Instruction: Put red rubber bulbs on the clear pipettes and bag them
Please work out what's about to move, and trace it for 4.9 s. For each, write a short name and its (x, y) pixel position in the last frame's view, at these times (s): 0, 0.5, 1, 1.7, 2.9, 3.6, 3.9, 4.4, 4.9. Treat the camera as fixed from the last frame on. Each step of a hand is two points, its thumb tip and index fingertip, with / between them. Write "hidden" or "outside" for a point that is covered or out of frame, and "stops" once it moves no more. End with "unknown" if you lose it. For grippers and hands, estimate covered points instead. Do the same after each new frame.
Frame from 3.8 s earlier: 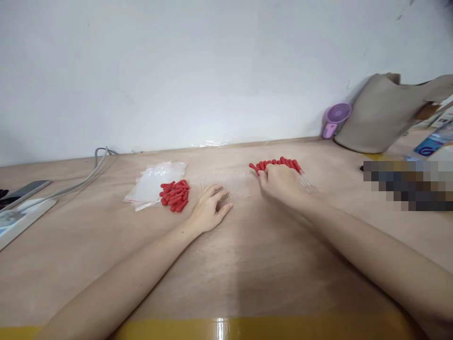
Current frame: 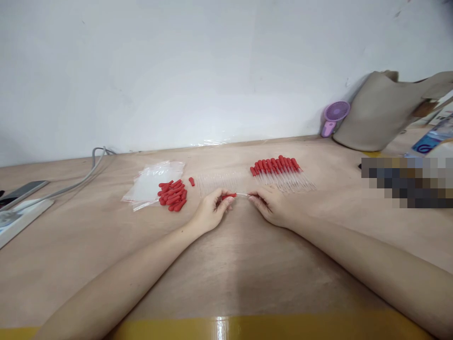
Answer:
red rubber bulb: (229, 195) (230, 202) (231, 204) (229, 205) (253, 170) stops
clear pipette: (247, 195) (247, 202) (247, 201) (246, 204) (259, 182) hidden hidden hidden hidden
left hand: (232, 198)/(234, 197) (236, 203)/(237, 203) (237, 208)/(237, 204) (237, 209)/(238, 206) (232, 206)/(234, 196) (232, 205)/(230, 192) (232, 205)/(230, 192) (196, 177)/(195, 176) (197, 179)/(191, 180)
right hand: (252, 199)/(248, 198) (251, 203)/(245, 206) (254, 204)/(250, 203) (249, 204)/(247, 207) (258, 173)/(261, 179) (246, 181)/(250, 182) (243, 183)/(247, 182) (254, 193)/(244, 190) (256, 196)/(245, 193)

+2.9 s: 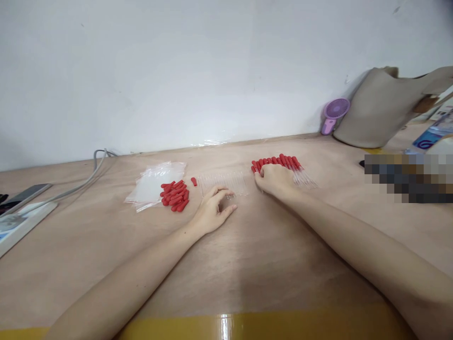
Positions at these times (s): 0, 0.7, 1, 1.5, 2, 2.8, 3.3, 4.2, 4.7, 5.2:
red rubber bulb: (194, 181) (194, 181) (194, 181) (194, 182) (194, 182) (224, 195) (224, 197) (229, 208) (230, 210) (237, 191)
clear pipette: hidden (244, 185) (243, 183) (243, 183) (246, 190) (243, 194) (241, 198) (245, 205) (245, 209) (252, 196)
left hand: (234, 205)/(235, 195) (234, 204)/(231, 191) (234, 205)/(232, 191) (198, 177)/(196, 176) (198, 179)/(192, 180) (229, 196)/(224, 193) (231, 199)/(231, 198) (236, 211)/(238, 207) (238, 215)/(240, 209) (233, 208)/(232, 190)
right hand: (259, 172)/(262, 178) (247, 180)/(251, 181) (244, 182)/(247, 181) (255, 192)/(246, 189) (257, 195)/(246, 192) (252, 197)/(244, 194) (248, 202)/(240, 199) (252, 204)/(249, 206) (247, 207)/(251, 214) (255, 196)/(258, 202)

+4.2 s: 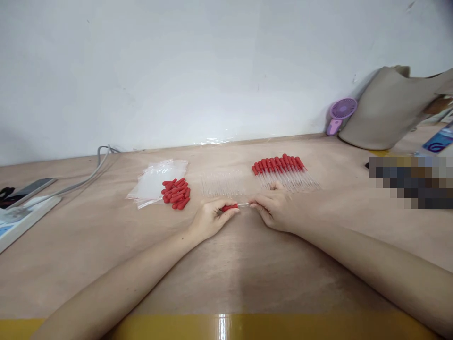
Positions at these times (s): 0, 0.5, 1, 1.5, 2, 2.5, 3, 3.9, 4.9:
red rubber bulb: (230, 207) (232, 209) (239, 190) (258, 166) (257, 167) hidden hidden hidden hidden
clear pipette: (246, 205) (246, 208) (253, 196) (264, 179) hidden hidden hidden hidden hidden
red rubber bulb: hidden hidden hidden hidden hidden hidden hidden (162, 181) (232, 197)
clear pipette: hidden hidden hidden hidden hidden (242, 185) (240, 180) (248, 195) (248, 196)
left hand: (238, 210)/(239, 206) (239, 214)/(241, 208) (234, 207)/(234, 189) (233, 206)/(233, 194) (233, 206)/(233, 194) (233, 207)/(231, 192) (233, 207)/(231, 191) (166, 181)/(163, 183) (233, 202)/(236, 197)
right hand: (254, 203)/(251, 206) (249, 206)/(252, 214) (257, 195)/(260, 202) (263, 168)/(267, 176) (261, 172)/(267, 177) (244, 180)/(250, 183) (241, 178)/(244, 180) (256, 199)/(254, 198) (256, 201)/(252, 199)

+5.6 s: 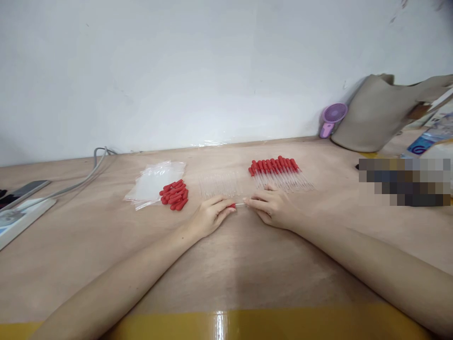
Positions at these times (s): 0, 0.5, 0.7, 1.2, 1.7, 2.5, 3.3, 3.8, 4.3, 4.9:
red rubber bulb: (231, 205) (231, 205) (232, 208) (228, 205) (229, 209) (230, 205) (233, 199) (246, 167) stops
clear pipette: (243, 204) (243, 204) (245, 207) (243, 203) (244, 207) (244, 205) (247, 202) (252, 180) hidden hidden
left hand: (234, 210)/(237, 204) (234, 208)/(237, 205) (236, 212)/(239, 210) (236, 210)/(235, 204) (237, 213)/(237, 209) (236, 210)/(237, 205) (233, 204)/(233, 193) (229, 203)/(229, 190) (229, 202)/(223, 187) (237, 199)/(233, 184)
right hand: (256, 203)/(247, 205) (253, 205)/(244, 206) (253, 207)/(245, 209) (252, 204)/(250, 205) (248, 208)/(247, 211) (248, 206)/(247, 208) (249, 202)/(253, 207) (251, 174)/(255, 179) (249, 177)/(252, 180) (246, 181)/(247, 182)

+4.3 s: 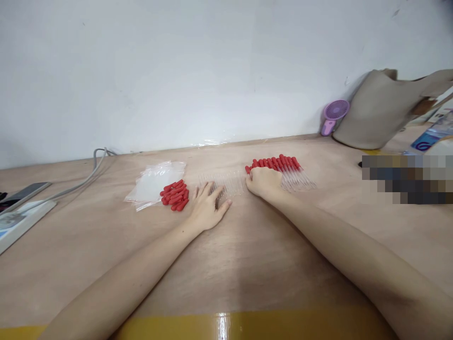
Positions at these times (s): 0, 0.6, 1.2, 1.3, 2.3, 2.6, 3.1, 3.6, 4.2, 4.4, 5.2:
red rubber bulb: hidden hidden hidden hidden hidden hidden hidden hidden (199, 187) (215, 191) (225, 194)
clear pipette: hidden hidden (257, 182) (256, 183) (256, 183) (256, 183) (256, 182) (256, 181) (254, 184) (250, 185) (241, 195)
pile of red rubber bulbs: (175, 195) (175, 195) (175, 195) (176, 197) (198, 188) stops
stack of clear plastic bags: (154, 184) (154, 184) (154, 184) (154, 184) (165, 179) stops
left hand: (230, 201)/(224, 187) (239, 199)/(233, 183) (202, 208)/(195, 180) (192, 211)/(185, 180) (209, 188)/(206, 177) (207, 201)/(198, 179) (203, 198)/(202, 183) (206, 189)/(211, 184) (202, 185)/(203, 183) (217, 194)/(217, 188) (229, 197)/(231, 195)
right hand: (250, 176)/(253, 179) (247, 180)/(248, 182) (263, 186)/(266, 186) (262, 188)/(265, 187) (261, 186)/(263, 187) (260, 186)/(264, 187) (261, 186)/(265, 188) (261, 186)/(264, 188) (259, 187)/(257, 187) (256, 190)/(251, 186) (248, 200)/(243, 199)

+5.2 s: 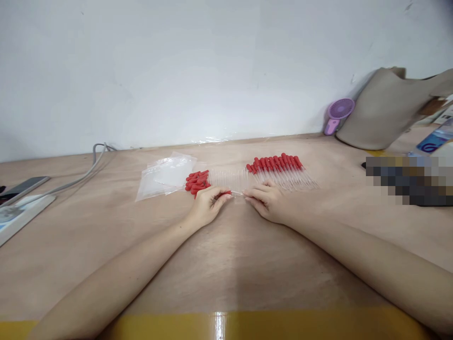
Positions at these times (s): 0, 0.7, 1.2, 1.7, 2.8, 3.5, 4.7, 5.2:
red rubber bulb: (226, 192) (229, 203) (226, 198) (227, 201) (230, 201) (262, 154) hidden hidden
clear pipette: (241, 194) (244, 200) (242, 196) (242, 199) (245, 199) (265, 170) hidden hidden
left hand: (230, 195)/(232, 193) (235, 206)/(236, 205) (233, 203)/(232, 197) (234, 204)/(234, 201) (233, 200)/(233, 197) (230, 202)/(231, 199) (226, 198)/(228, 197) (203, 180)/(195, 183)
right hand: (249, 198)/(243, 198) (253, 200)/(246, 201) (247, 196)/(248, 203) (248, 199)/(249, 202) (247, 198)/(252, 204) (263, 168)/(265, 175) (246, 176)/(250, 180) (245, 175)/(249, 181)

